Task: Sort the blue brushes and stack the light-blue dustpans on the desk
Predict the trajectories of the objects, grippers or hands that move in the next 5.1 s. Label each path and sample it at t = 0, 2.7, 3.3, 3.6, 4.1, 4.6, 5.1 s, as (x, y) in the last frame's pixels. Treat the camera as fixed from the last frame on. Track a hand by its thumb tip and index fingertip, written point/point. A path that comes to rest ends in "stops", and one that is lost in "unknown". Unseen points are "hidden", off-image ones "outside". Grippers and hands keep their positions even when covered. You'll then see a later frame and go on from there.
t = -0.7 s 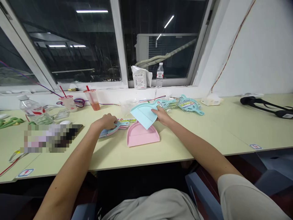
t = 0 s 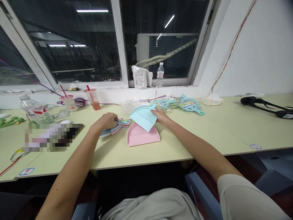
light-blue dustpan: (144, 117) (144, 132) stops
light-blue hand brush: (113, 128) (104, 126) stops
light-blue dustpan: hidden (160, 106) (161, 105) (161, 104) (150, 104) (146, 110) (142, 108)
light-blue hand brush: hidden (160, 106) (161, 105) (161, 104) (149, 105) (145, 111) (142, 109)
clear plastic wrapper: hidden (160, 106) (161, 105) (161, 104) (149, 105) (145, 111) (143, 109)
yellow printed label card: hidden (158, 105) (159, 104) (159, 103) (146, 106) (142, 112) (139, 110)
left hand: (115, 123)/(117, 122) (130, 94)/(132, 96) (128, 106)/(130, 107) (130, 106)/(132, 107) (137, 107)/(137, 106) (136, 107)/(134, 110) (134, 106)/(130, 108)
right hand: (150, 111)/(149, 111) (166, 105)/(164, 105) unknown

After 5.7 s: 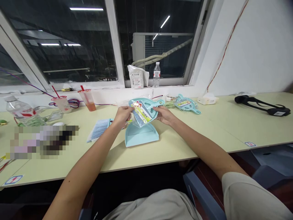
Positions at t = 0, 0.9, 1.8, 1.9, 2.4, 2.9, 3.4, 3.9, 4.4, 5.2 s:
light-blue dustpan: (143, 110) (110, 96) (137, 107) (137, 107) (154, 101) (151, 103) (150, 103) (150, 103) (148, 104) (145, 117)
light-blue hand brush: (143, 112) (111, 98) (137, 109) (138, 109) (155, 102) (152, 103) (151, 104) (151, 105) (148, 105) (137, 111)
clear plastic wrapper: (144, 112) (133, 105) (131, 106) stops
yellow printed label card: (142, 112) (109, 98) (133, 112) (133, 112) (117, 116) (121, 119) (127, 120) stops
left hand: (135, 108)/(132, 111) (104, 101)/(100, 102) (127, 110)/(126, 108) (126, 109)/(125, 108) (115, 113)/(111, 113) (119, 116)/(115, 115) (118, 118)/(115, 116) (118, 118)/(115, 116) (128, 107)/(130, 106) (141, 105)/(138, 107)
right hand: (152, 108)/(153, 108) (143, 97)/(144, 95) (144, 111)/(145, 107) (144, 112)/(145, 107) (160, 105)/(162, 102) (158, 107)/(159, 103) (157, 107)/(158, 104) (157, 108)/(158, 104) (156, 108)/(156, 104) (144, 109)/(139, 106)

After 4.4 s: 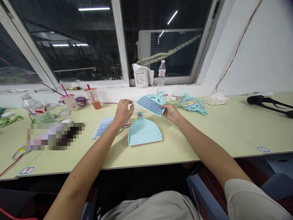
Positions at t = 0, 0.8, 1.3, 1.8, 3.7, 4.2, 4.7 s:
light-blue dustpan: (152, 103) (148, 117) (150, 109) (146, 124) (166, 123) (170, 123) (174, 133)
light-blue hand brush: (152, 105) (140, 110) (99, 151) (101, 157) (105, 148) stops
left hand: (132, 106)/(133, 105) (144, 104)/(142, 106) (110, 142)/(108, 148) (110, 150)/(107, 157) unknown
right hand: (160, 107)/(160, 103) (147, 108)/(143, 105) (157, 106)/(157, 105) (152, 118)/(150, 117) (170, 115)/(165, 110) (181, 113)/(176, 111) (171, 115)/(170, 113)

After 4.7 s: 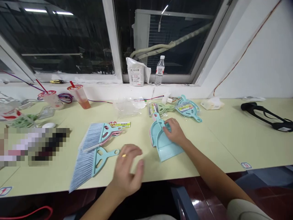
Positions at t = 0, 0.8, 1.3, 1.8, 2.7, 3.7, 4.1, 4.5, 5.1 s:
light-blue dustpan: (156, 131) hidden hidden hidden hidden hidden hidden (168, 136) (170, 133)
light-blue dustpan: (167, 144) (157, 132) (160, 130) (159, 131) (164, 132) (183, 170) stops
packaged green dustpan set: (158, 108) (158, 108) (158, 108) (158, 108) (158, 108) (157, 105) (156, 103) (156, 99) (156, 103)
left hand: (141, 160)/(144, 153) (150, 122)/(150, 120) unknown
right hand: (166, 125)/(165, 122) (156, 123)/(157, 120) (161, 119)/(160, 120) (160, 119)/(160, 118) (169, 121)/(167, 118) (168, 107)/(167, 104) stops

